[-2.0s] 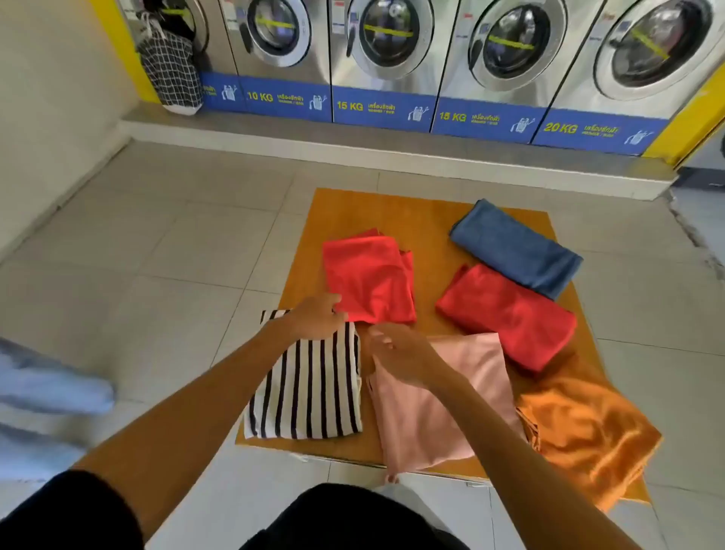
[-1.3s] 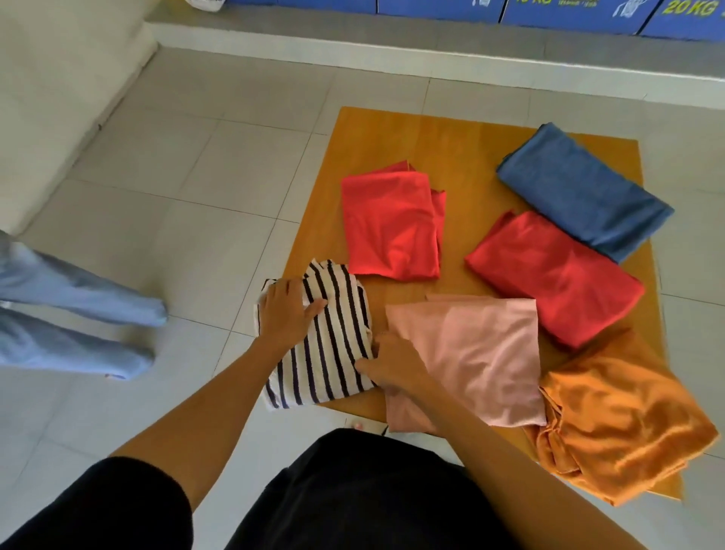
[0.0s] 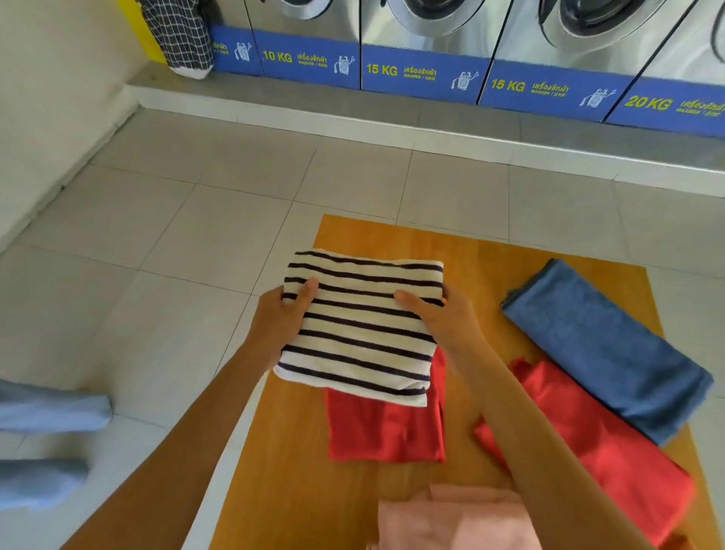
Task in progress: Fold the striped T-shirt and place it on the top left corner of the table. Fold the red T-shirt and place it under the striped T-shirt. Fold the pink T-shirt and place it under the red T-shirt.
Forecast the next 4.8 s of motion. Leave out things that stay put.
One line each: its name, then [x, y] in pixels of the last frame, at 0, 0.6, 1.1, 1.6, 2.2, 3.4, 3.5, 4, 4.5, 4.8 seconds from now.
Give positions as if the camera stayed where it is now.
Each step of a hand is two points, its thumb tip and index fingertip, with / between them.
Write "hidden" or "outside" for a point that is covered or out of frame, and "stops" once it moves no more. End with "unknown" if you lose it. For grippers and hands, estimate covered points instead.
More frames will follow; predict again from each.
black-and-white striped T-shirt: [360, 325] [372, 251] [366, 250] stops
folded red T-shirt: [385, 422] [385, 422] [385, 422] [373, 407] [345, 394] [340, 336] stops
pink T-shirt: [453, 524] [453, 524] [453, 524] [453, 524] [453, 524] [453, 524] [453, 524] outside [317, 459] [317, 454]
left hand: [316, 278]/[313, 287] [340, 222]/[324, 226] [320, 266]/[306, 256] [367, 345]/[349, 326] [301, 364]/[298, 362] [399, 420]/[398, 402] [459, 493]/[445, 468] outside [268, 449]/[255, 463] [272, 428]/[257, 446]
right hand: [398, 292]/[413, 281] [401, 231]/[413, 239] [442, 286]/[455, 290] [397, 412]/[416, 404] [393, 371]/[407, 370] [548, 539]/[545, 533] outside outside/[513, 536] [363, 444]/[365, 435] [356, 439]/[369, 424]

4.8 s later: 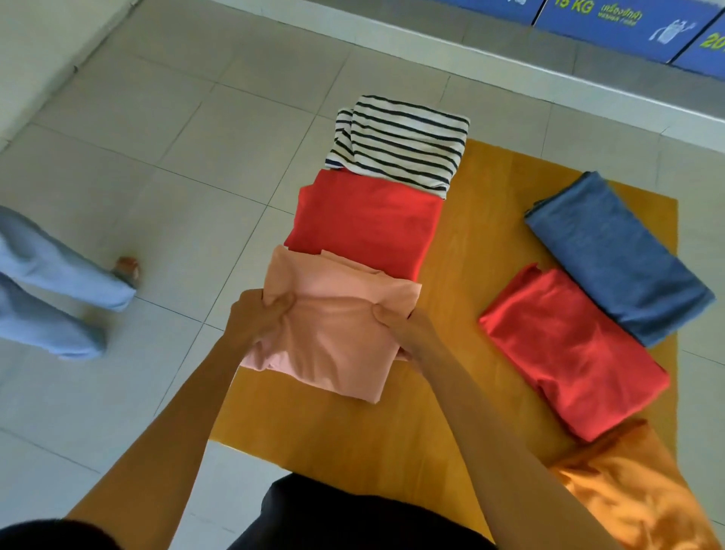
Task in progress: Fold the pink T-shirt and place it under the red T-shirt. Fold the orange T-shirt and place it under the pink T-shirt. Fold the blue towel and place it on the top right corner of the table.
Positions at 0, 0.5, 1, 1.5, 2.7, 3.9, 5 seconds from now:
orange T-shirt: [634, 493] [634, 493] [634, 493] [556, 497] [293, 418] [307, 375] [307, 375]
left hand: [295, 289]/[280, 305] [284, 307]/[248, 294] [499, 434]/[483, 398] [565, 542]/[515, 549] [252, 391]/[239, 376] [347, 391]/[341, 326] [566, 227]/[541, 214]
right hand: [371, 306]/[383, 300] [406, 338]/[409, 343] [557, 451]/[550, 451] [605, 509]/[672, 518] [332, 416]/[357, 403] [403, 386]/[404, 390] [661, 297]/[686, 322]

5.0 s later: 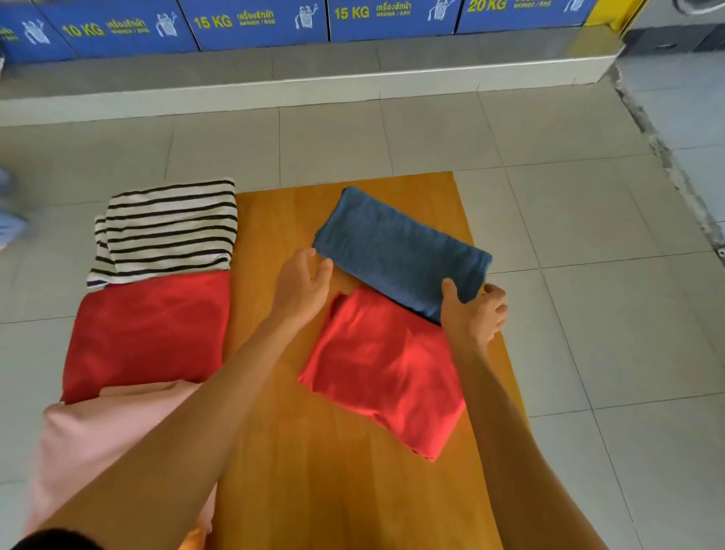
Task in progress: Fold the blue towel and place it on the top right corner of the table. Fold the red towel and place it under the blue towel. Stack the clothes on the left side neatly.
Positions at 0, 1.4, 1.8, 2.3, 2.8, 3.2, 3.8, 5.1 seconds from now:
folded red T-shirt: [151, 333] [151, 333] [151, 333] [151, 333] [151, 333] [151, 333] [137, 335] [120, 215]
folded blue towel: [401, 253] [306, 201] stops
folded red towel: [385, 369] [398, 362] [343, 299] [322, 284] [299, 294] [299, 290] [284, 291] [284, 291]
left hand: [329, 258]/[314, 249] [352, 329]/[318, 325] [287, 290]/[278, 300] [267, 282]/[248, 277] [239, 313]/[236, 317] [233, 304]/[235, 297] [89, 328]/[78, 338] [115, 207]/[123, 227]
right hand: [444, 281]/[482, 289] [467, 340]/[487, 376] [394, 277]/[403, 279] [380, 267]/[383, 271] [344, 277]/[358, 268] [352, 273]/[366, 265] [187, 310]/[226, 307] [210, 201]/[222, 198]

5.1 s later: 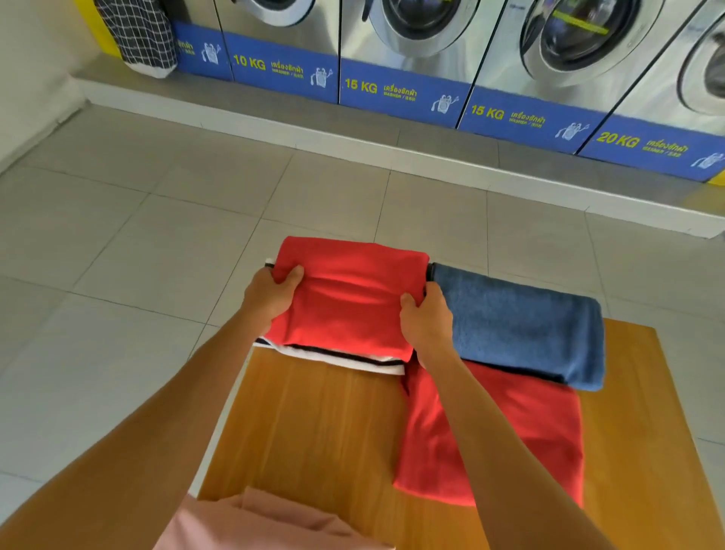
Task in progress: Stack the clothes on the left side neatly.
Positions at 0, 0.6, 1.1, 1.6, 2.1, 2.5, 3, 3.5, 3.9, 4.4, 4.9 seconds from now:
folded red T-shirt: [349, 299] [324, 363] stops
pink T-shirt: [266, 528] outside [308, 513] [344, 273] [345, 292] [332, 348] stops
orange T-shirt: outside outside outside outside outside outside outside outside outside [335, 407] [354, 273]
left hand: [303, 264]/[290, 280] outside [225, 434]/[221, 437] [268, 204]/[255, 213] [294, 248]/[285, 267] [188, 394]/[185, 392] outside outside outside [261, 316]/[273, 323] [302, 231]/[295, 240]
right hand: [409, 293]/[414, 289] outside [385, 504]/[392, 506] [427, 244]/[430, 259] [417, 273]/[419, 277] [425, 364]/[449, 343] outside outside outside/[383, 547] [426, 347]/[430, 374] [414, 244]/[411, 261]

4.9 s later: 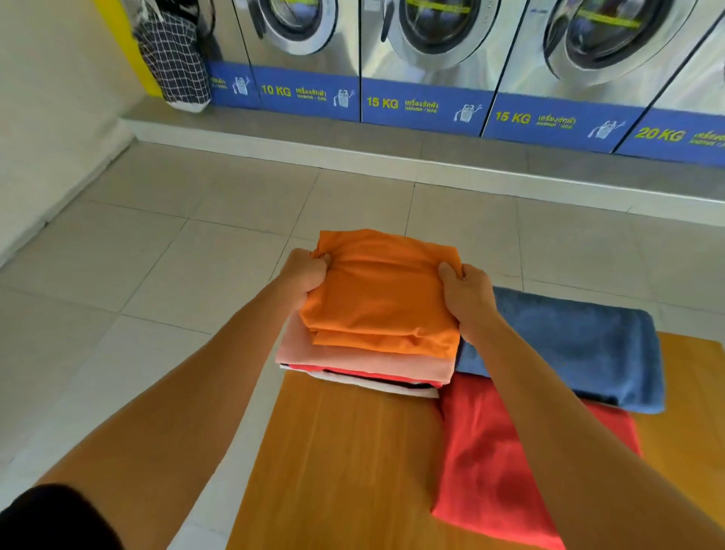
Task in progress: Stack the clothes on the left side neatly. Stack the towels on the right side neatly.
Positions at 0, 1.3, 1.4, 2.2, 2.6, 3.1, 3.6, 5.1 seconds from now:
orange T-shirt: [383, 293] [373, 346] stops
folded red towel: [510, 465] [510, 465] [548, 472] [503, 464] [406, 278] [381, 275] [384, 279] [380, 283]
left hand: [331, 251]/[324, 261] [507, 441]/[475, 413] [500, 446]/[443, 416] [436, 393]/[418, 393] [318, 205]/[328, 236] [324, 232]/[309, 263] [336, 225]/[327, 203] [440, 304]/[428, 258]
right hand: [443, 260]/[440, 277] [595, 436]/[608, 421] [620, 451]/[648, 441] [589, 456]/[580, 445] [503, 237]/[507, 247] [448, 254]/[453, 256] [437, 246]/[456, 223] [465, 329]/[468, 322]

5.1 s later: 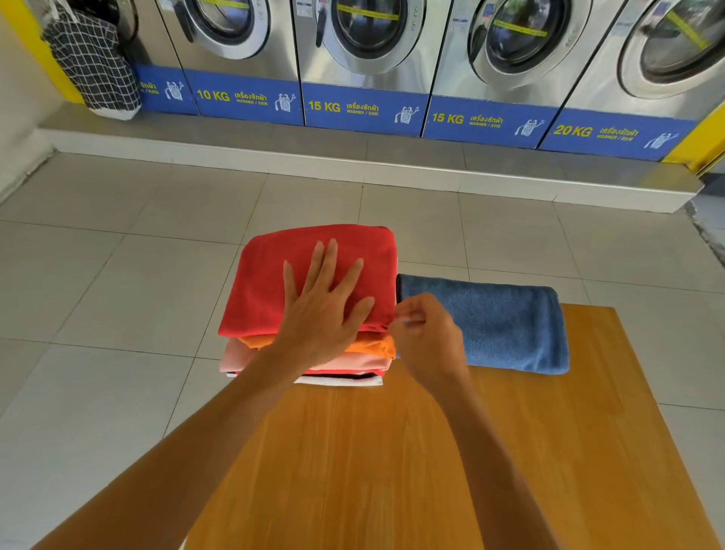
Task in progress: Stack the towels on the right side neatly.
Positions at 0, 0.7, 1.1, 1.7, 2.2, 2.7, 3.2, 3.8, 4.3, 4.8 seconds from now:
left hand: [370, 297]/[358, 256] [376, 345]/[388, 316] [236, 227]/[240, 247] [237, 225]/[235, 238] [291, 258]/[285, 237] [259, 248]/[239, 228] [304, 267]/[296, 237] [252, 278]/[240, 303] [254, 286]/[237, 301] [315, 290]/[300, 253]
right hand: [394, 318]/[397, 312] [374, 227]/[383, 249] [358, 219]/[356, 209] [286, 282]/[306, 235] [367, 257]/[378, 235] [359, 248]/[378, 224] [356, 265]/[376, 239] [374, 289]/[385, 322] [375, 309]/[394, 329] [366, 301]/[397, 301]

